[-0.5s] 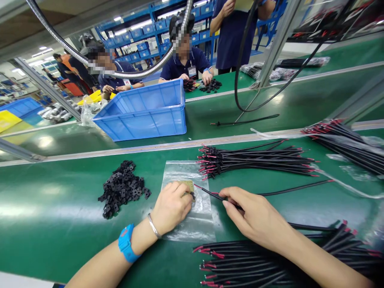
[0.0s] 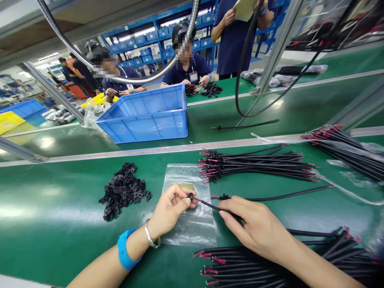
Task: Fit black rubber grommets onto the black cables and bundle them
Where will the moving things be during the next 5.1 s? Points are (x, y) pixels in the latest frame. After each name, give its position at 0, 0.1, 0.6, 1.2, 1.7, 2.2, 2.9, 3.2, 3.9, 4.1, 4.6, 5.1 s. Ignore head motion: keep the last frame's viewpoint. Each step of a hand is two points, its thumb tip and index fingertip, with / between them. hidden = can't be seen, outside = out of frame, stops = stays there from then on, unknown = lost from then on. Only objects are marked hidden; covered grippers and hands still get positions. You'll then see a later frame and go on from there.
black cable with red wire ends: (259, 224) (260, 225) (262, 229) (259, 234) (270, 197) (273, 195) (273, 198) stops
black rubber grommet: (191, 197) (191, 197) (202, 213) (212, 224) (225, 195) (226, 197) stops
black cable with red wire ends: hidden hidden hidden hidden hidden hidden hidden hidden (265, 255) (263, 235) (265, 228) (265, 232)
black rubber grommet: hidden hidden hidden hidden hidden hidden hidden (153, 177) (194, 199) (194, 199) (192, 203) (201, 213)
left hand: (192, 197)/(185, 200) (191, 200)/(185, 199) (210, 228)/(201, 208) (218, 238)/(216, 217) (190, 204)/(191, 194) (146, 181)/(146, 182) (145, 175)/(147, 172) (154, 175)/(153, 174) (190, 203)/(198, 199) (191, 202)/(194, 201) (193, 199)/(183, 198) (208, 228)/(198, 206)
right hand: (225, 212)/(219, 212) (226, 212)/(219, 213) (223, 223)/(217, 220) (224, 228)/(219, 234) (239, 196)/(230, 193) (238, 193)/(229, 188) (241, 259)/(237, 259) (241, 258)/(237, 258) (238, 251)/(237, 255) (230, 227)/(231, 233) (230, 214)/(225, 216) (226, 225)/(221, 223)

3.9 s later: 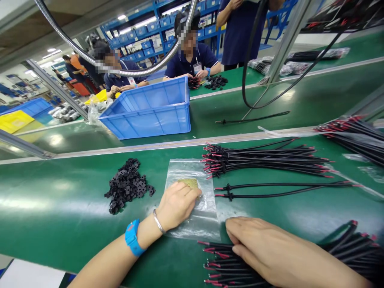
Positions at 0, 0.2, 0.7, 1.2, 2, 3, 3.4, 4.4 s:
black cable with red wire ends: (270, 250) (269, 231) (272, 224) (271, 229) (264, 235) (303, 201) (279, 190) hidden
black rubber grommet: (197, 194) (197, 194) (195, 198) (204, 208) (215, 224) (246, 198) (230, 192) hidden
left hand: (193, 198)/(201, 194) (194, 197)/(197, 196) (196, 194)/(186, 193) (211, 223)/(201, 201) (226, 239)/(218, 220) (183, 193)/(185, 182) (148, 177)/(152, 178) (150, 189)/(151, 190)
right hand: (242, 246)/(241, 250) (234, 223)/(234, 228) (234, 210)/(229, 212) (230, 221)/(224, 218) (226, 227)/(227, 238) (262, 202)/(246, 197) (238, 192)/(236, 192) (242, 252)/(239, 254)

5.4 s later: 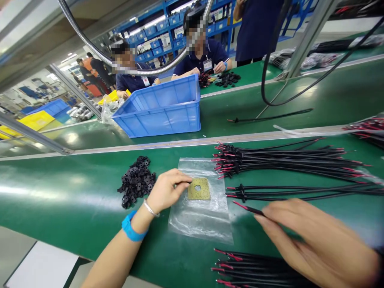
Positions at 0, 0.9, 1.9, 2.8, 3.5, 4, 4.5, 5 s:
black cable with red wire ends: (312, 236) (297, 237) (291, 240) (309, 190) (301, 192) hidden hidden hidden
black rubber grommet: (189, 182) (212, 196) (230, 220) (244, 192) (243, 191) hidden hidden hidden
black rubber grommet: hidden hidden hidden hidden hidden (172, 177) (197, 189) (211, 193)
left hand: (186, 183)/(193, 180) (213, 200)/(207, 191) (236, 240)/(234, 210) (177, 183)/(177, 172) (159, 184)/(161, 184) (173, 177)/(173, 175) (196, 187)/(194, 182) (208, 199)/(214, 192)
right hand: (266, 222)/(267, 220) (245, 212)/(239, 210) (243, 226)/(237, 228) (261, 192)/(252, 191) (258, 198)/(248, 193) (261, 266)/(252, 264) (266, 272)/(257, 273) (253, 223)/(247, 223)

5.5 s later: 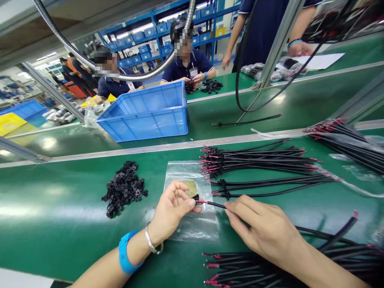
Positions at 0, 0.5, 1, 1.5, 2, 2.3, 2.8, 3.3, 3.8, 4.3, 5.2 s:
black cable with red wire ends: (273, 223) (276, 228) (269, 234) (268, 237) (268, 233) (267, 232) (271, 199) (273, 178) hidden hidden hidden
black rubber grommet: (196, 198) (201, 207) (207, 223) (214, 228) (212, 220) (213, 221) (220, 197) (224, 181) hidden hidden hidden
black cable with red wire ends: hidden hidden hidden hidden hidden hidden hidden hidden (286, 255) (283, 236) (271, 227)
black rubber grommet: hidden hidden hidden hidden hidden hidden hidden hidden (154, 178) (185, 189) (194, 199)
left hand: (195, 199)/(187, 191) (202, 218)/(189, 197) (218, 237)/(210, 221) (224, 240)/(219, 222) (204, 224)/(206, 212) (206, 223)/(209, 212) (169, 188)/(170, 177) (146, 182)/(148, 179) (156, 174)/(155, 173) (184, 188)/(183, 188) (193, 195)/(187, 201)
right hand: (232, 210)/(227, 213) (232, 220)/(227, 218) (228, 228)/(220, 227) (228, 231)/(220, 233) (226, 227)/(217, 223) (225, 227)/(217, 224) unknown

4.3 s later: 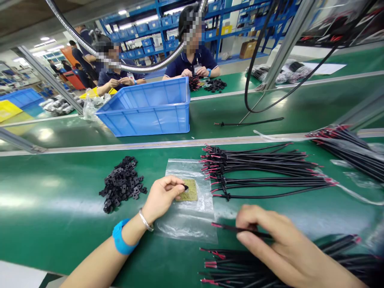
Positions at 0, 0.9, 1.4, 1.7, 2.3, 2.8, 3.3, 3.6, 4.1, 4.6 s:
black cable with red wire ends: (285, 239) (272, 230) (277, 236) (274, 238) (268, 243) (275, 191) (272, 195) (272, 195) hidden hidden
black rubber grommet: (185, 187) (195, 198) (204, 212) (207, 220) (212, 228) (229, 193) (227, 195) (227, 195) hidden hidden
black cable with red wire ends: hidden hidden hidden hidden hidden hidden hidden (277, 259) (267, 235) (283, 222)
black rubber grommet: hidden hidden hidden hidden hidden hidden hidden hidden (142, 189) (185, 190)
left hand: (185, 186)/(183, 187) (195, 195)/(188, 200) (215, 229)/(202, 208) (217, 234)/(210, 218) (223, 244)/(215, 225) (158, 185)/(158, 175) (142, 180)/(145, 180) (143, 179)/(145, 177) (141, 192)/(144, 189) (180, 191)/(183, 190)
right hand: (243, 232)/(245, 236) (230, 214)/(222, 212) (230, 223)/(221, 216) (228, 229)/(223, 229) (223, 233)/(223, 245) (244, 188)/(238, 185) (237, 211)/(234, 211) (243, 257)/(244, 261) (236, 223)/(240, 229) (243, 208)/(239, 204)

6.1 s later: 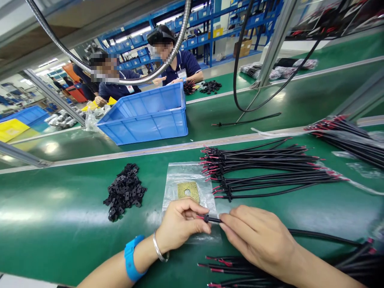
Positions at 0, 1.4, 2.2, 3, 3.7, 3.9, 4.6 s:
black cable with red wire ends: (276, 230) (289, 215) (267, 182) (277, 193) stops
black rubber grommet: (206, 218) (221, 216) (228, 191) (228, 197) hidden hidden hidden
black cable with red wire ends: hidden hidden hidden (268, 257) (276, 226) (274, 225) (272, 231)
black rubber grommet: hidden hidden hidden (170, 193) (196, 196) (196, 196) (201, 208)
left hand: (214, 232)/(206, 215) (201, 220)/(202, 205) (138, 186)/(144, 185) (171, 192)/(169, 191) (193, 200)/(195, 200) (195, 201)/(196, 203) (203, 218)/(194, 199)
right hand: (228, 224)/(223, 223) (235, 215)/(223, 211) (237, 189)/(227, 175) (237, 253)/(233, 260) (235, 213)/(230, 213) (233, 214)/(226, 212) (229, 217)/(222, 219)

